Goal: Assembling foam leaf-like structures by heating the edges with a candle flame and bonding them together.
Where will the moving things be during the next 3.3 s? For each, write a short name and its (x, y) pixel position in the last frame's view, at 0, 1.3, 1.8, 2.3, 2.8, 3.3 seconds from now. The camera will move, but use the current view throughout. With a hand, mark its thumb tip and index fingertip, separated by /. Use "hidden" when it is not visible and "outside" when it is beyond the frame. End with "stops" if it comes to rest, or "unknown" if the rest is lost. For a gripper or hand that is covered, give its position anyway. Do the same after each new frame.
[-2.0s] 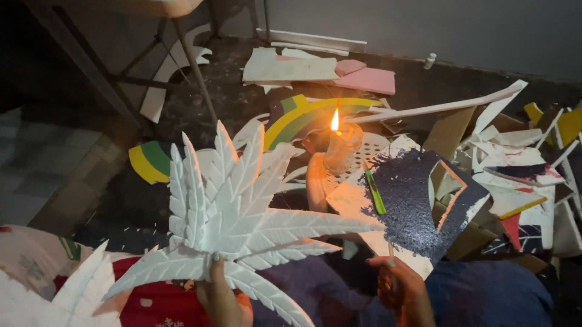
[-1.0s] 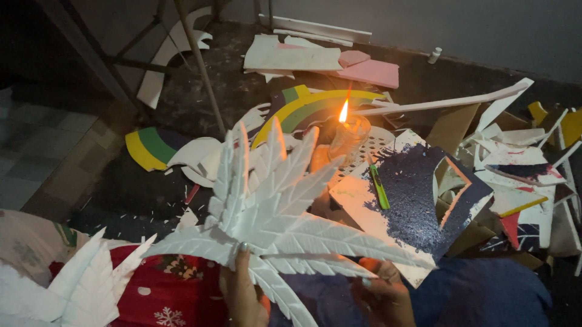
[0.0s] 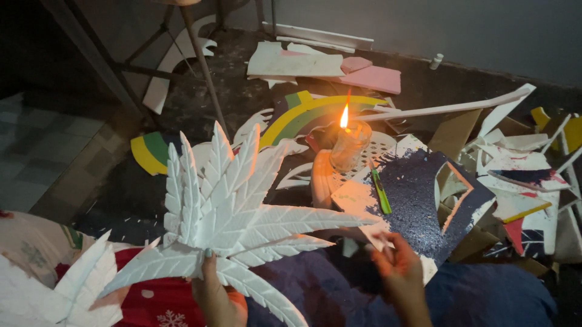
white foam leaf cluster: (223, 227) (278, 224) (278, 222) (273, 223) stops
translucent glue stick: (386, 247) (386, 266) (392, 271) (392, 272) stops
left hand: (207, 255)/(212, 258) (239, 256)/(245, 240) (272, 262)/(251, 234) (265, 260)/(251, 238) (242, 256)/(249, 246) (247, 257)/(238, 245)
right hand: (374, 252)/(373, 239) (363, 288)/(353, 266) (363, 293)/(352, 269) (363, 293)/(352, 268) (362, 294)/(351, 270) (359, 295)/(348, 270)

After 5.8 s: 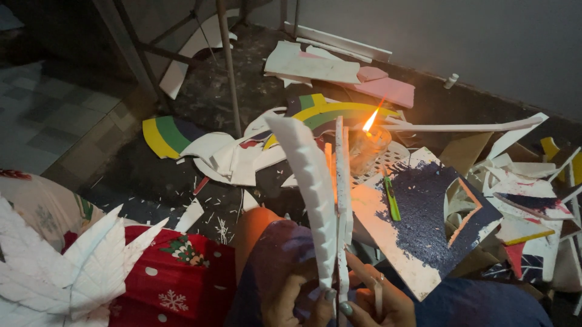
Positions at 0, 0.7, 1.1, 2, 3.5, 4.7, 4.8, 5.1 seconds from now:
white foam leaf cluster: (329, 223) (295, 217) (274, 220) (242, 206) (277, 220) (289, 233) stops
translucent glue stick: (378, 298) (373, 240) (386, 161) (386, 139) (463, 128) (340, 242) stops
left hand: (328, 299)/(321, 273) (276, 248)/(272, 237) (248, 236)/(255, 231) (215, 200)/(227, 175) (222, 242)/(256, 215) (254, 243)/(261, 237) (256, 246)/(260, 238) (274, 258)/(262, 229)
right hand: (342, 305)/(348, 257) (384, 232)/(348, 223) (390, 182)/(378, 168) (390, 142)/(387, 141) (479, 146)/(483, 148) (341, 245)/(344, 235) stops

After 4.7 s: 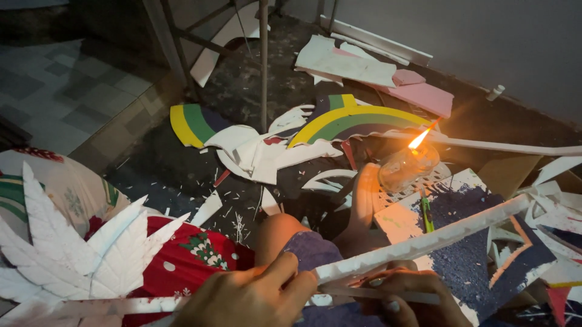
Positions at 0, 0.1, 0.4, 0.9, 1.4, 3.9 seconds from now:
white foam leaf cluster: (327, 277) (328, 277) (331, 277) (332, 277) (334, 283) (340, 205)
left hand: (288, 285)/(297, 279) (290, 289)/(295, 281) (308, 302)/(297, 270) (305, 291)/(298, 272) (305, 300)/(311, 275) (317, 232)/(310, 213)
right hand: (388, 300)/(392, 286) (387, 299)/(391, 286) (387, 298)/(393, 287) (386, 299)/(391, 290) (390, 303)/(392, 289) (484, 309)/(453, 291)

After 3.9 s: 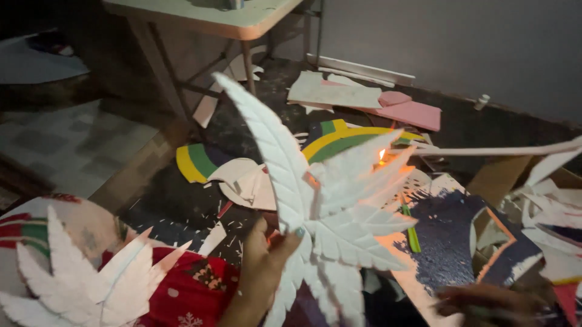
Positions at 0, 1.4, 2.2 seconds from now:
white foam leaf cluster: (318, 213) (309, 232) (246, 208)
translucent glue stick: hidden (465, 271) (425, 275)
left hand: (298, 238)/(293, 222) (295, 276)/(271, 259) (270, 266)/(257, 244)
right hand: (474, 309)/(445, 294) (458, 283)/(463, 271) (426, 275)/(427, 294)

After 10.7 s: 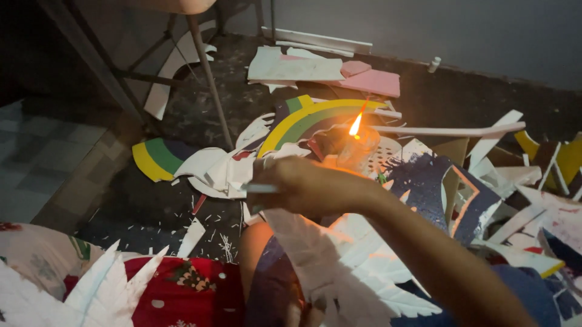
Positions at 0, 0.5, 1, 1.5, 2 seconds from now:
white foam leaf cluster: hidden (277, 251) (288, 247) (294, 248) (298, 254)
translucent glue stick: (261, 188) (462, 243) (450, 265) (438, 274) (444, 273)
single white foam leaf: (298, 238) (351, 243) (350, 277) (340, 289) (350, 288)
right hand: (262, 203)/(257, 202) (420, 238)/(408, 232) (414, 272)/(399, 264) (404, 279)/(389, 269) (410, 271)/(398, 265)

